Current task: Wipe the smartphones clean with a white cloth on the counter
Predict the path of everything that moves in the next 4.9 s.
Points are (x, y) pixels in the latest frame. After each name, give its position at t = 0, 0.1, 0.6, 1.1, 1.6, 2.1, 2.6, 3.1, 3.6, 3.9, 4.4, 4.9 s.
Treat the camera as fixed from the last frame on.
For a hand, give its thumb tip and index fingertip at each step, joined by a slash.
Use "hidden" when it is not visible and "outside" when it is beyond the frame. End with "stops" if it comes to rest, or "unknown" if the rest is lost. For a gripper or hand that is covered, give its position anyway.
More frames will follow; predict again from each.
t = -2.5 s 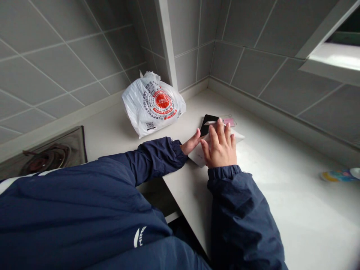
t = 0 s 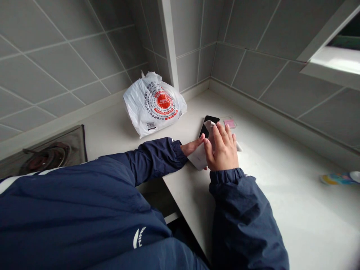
white smartphone: (205, 151) (205, 151) (206, 147) (205, 151) (206, 144) (205, 135) (207, 132) (209, 136) (207, 142) (207, 142) (211, 135) (205, 145)
white cloth: (222, 138) (222, 139) (222, 136) (221, 135) (219, 133) (214, 142) (206, 140) (211, 137) (212, 135) (213, 135) (209, 139) (217, 135)
left hand: (199, 135)/(213, 144) (201, 135)/(215, 148) (202, 133)/(218, 151) (204, 138)/(215, 155) (200, 129)/(220, 133) (193, 124)/(216, 132) (192, 124)/(212, 133) (195, 126)/(215, 129) (196, 127)/(218, 131) (196, 127)/(214, 129) (192, 126)/(214, 132) (198, 129)/(217, 128)
right hand: (206, 140)/(213, 125) (206, 140)/(214, 125) (213, 138)/(224, 127) (211, 139)/(218, 126) (205, 143)/(218, 128) (190, 153)/(194, 141) (194, 148)/(197, 138) (197, 147)/(200, 133) (204, 144)/(202, 143) (200, 145)/(202, 133) (195, 147)/(194, 136) (200, 144)/(207, 129)

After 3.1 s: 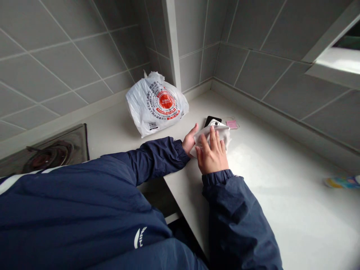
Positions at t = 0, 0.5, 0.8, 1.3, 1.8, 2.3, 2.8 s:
white smartphone: (211, 137) (208, 143) (208, 143) (213, 136) (207, 146) stops
white cloth: (213, 137) (214, 136) (215, 136) (211, 140) (219, 135) stops
left hand: (197, 126)/(217, 130) (198, 127)/(220, 132) (197, 127)/(216, 130) (194, 126)/(216, 132) (200, 129)/(219, 129) (202, 131)/(220, 129) (203, 131)/(222, 134)
right hand: (199, 147)/(201, 134) (206, 145)/(204, 143) (202, 146)/(203, 133) (196, 148)/(196, 137) (201, 144)/(209, 130) (204, 144)/(216, 129) (204, 144)/(219, 129)

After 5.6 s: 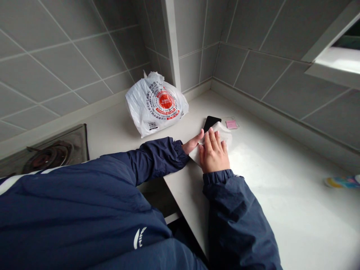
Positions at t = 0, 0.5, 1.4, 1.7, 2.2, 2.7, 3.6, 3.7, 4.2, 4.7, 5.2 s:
white smartphone: (206, 147) (212, 137) (211, 136) (210, 136) (213, 136) (213, 136) (210, 136) stops
white cloth: (217, 137) (208, 138) (208, 138) (208, 139) (208, 138) (209, 138) (206, 140) (206, 140) (204, 142) (201, 142) (207, 139)
left hand: (202, 132)/(219, 137) (195, 127)/(208, 138) (196, 126)/(215, 135) (195, 126)/(216, 135) (196, 125)/(216, 132) (197, 126)/(216, 134) (195, 126)/(217, 134) (194, 126)/(215, 134) (195, 125)/(219, 134) stops
right hand: (201, 146)/(205, 131) (191, 150)/(195, 137) (190, 153)/(195, 137) (196, 157)/(198, 138) (190, 153)/(196, 137) (189, 152)/(196, 135) (199, 151)/(199, 135) (203, 158)/(199, 137) (199, 158)/(197, 138) (193, 156)/(194, 138) (194, 153)/(201, 137)

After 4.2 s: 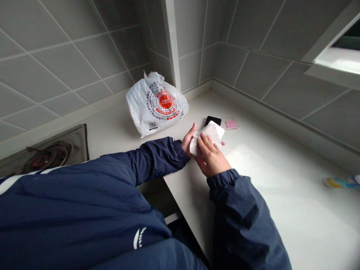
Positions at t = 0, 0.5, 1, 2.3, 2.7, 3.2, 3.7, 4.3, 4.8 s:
white smartphone: (210, 136) (211, 135) (210, 136) (212, 138) (212, 135) (211, 135) (211, 138) (209, 144) (204, 153)
white cloth: (204, 142) (201, 142) (207, 139) (213, 137) (211, 138) (212, 138) (214, 137) (219, 137) (222, 140)
left hand: (196, 125)/(220, 135) (197, 125)/(221, 135) (196, 126)/(220, 133) (198, 129)/(221, 134) (195, 127)/(221, 133) (197, 127)/(222, 134) (199, 129)/(221, 132) (200, 129)/(222, 134) (201, 134)/(219, 138)
right hand: (199, 158)/(198, 138) (193, 156)/(194, 138) (194, 153)/(201, 137) (197, 150)/(211, 135) (196, 149)/(213, 137) (197, 151)/(213, 138) (201, 148)/(218, 136) (202, 146)/(218, 133) (207, 143)/(216, 129)

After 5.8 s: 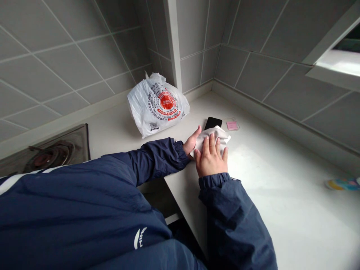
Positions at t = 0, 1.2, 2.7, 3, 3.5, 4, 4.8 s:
white smartphone: (210, 144) (204, 153) (206, 151) (208, 148) (207, 151) (206, 154) (206, 144)
white cloth: (213, 140) (220, 140) (222, 137) (221, 138) (225, 139) (221, 141) (218, 137)
left hand: (201, 129)/(221, 135) (204, 131)/(226, 139) (205, 134)/(223, 141) (205, 132)/(222, 137) (205, 135)/(225, 143) (207, 141)/(221, 164) (203, 130)/(222, 134)
right hand: (197, 150)/(207, 136) (205, 146)/(216, 133) (213, 144)/(225, 134) (212, 144)/(228, 135) (216, 142)/(231, 134) (215, 142)/(222, 131) (205, 148)/(212, 137)

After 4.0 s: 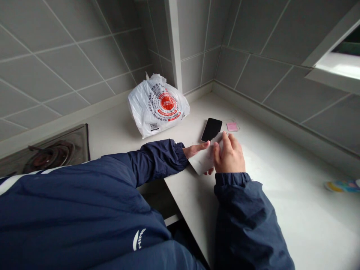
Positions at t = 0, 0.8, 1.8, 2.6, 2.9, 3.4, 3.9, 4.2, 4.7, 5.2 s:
white smartphone: (207, 155) (207, 145) (214, 142) (211, 140) (208, 130) (208, 133) (208, 138) (209, 137) (209, 138) (210, 143)
white cloth: (222, 143) (219, 138) (209, 144) (207, 144) (209, 137) (216, 154) (229, 145) (211, 144) (211, 143) (217, 140)
left hand: (208, 142)/(222, 165) (203, 131)/(223, 135) (201, 129)/(221, 139) (197, 126)/(221, 133) (203, 131)/(216, 132) (202, 130)/(217, 130) (199, 126)/(218, 129) (198, 125)/(216, 131) (198, 127)/(218, 133) (202, 131)/(224, 137)
right hand: (216, 143)/(223, 132) (205, 149)/(213, 138) (191, 157)/(201, 141) (200, 155)/(201, 141) (208, 149)/(210, 134) (217, 145)/(215, 148) (235, 143)/(231, 146) (199, 154)/(201, 142) (195, 155)/(205, 140) (202, 150)/(213, 135)

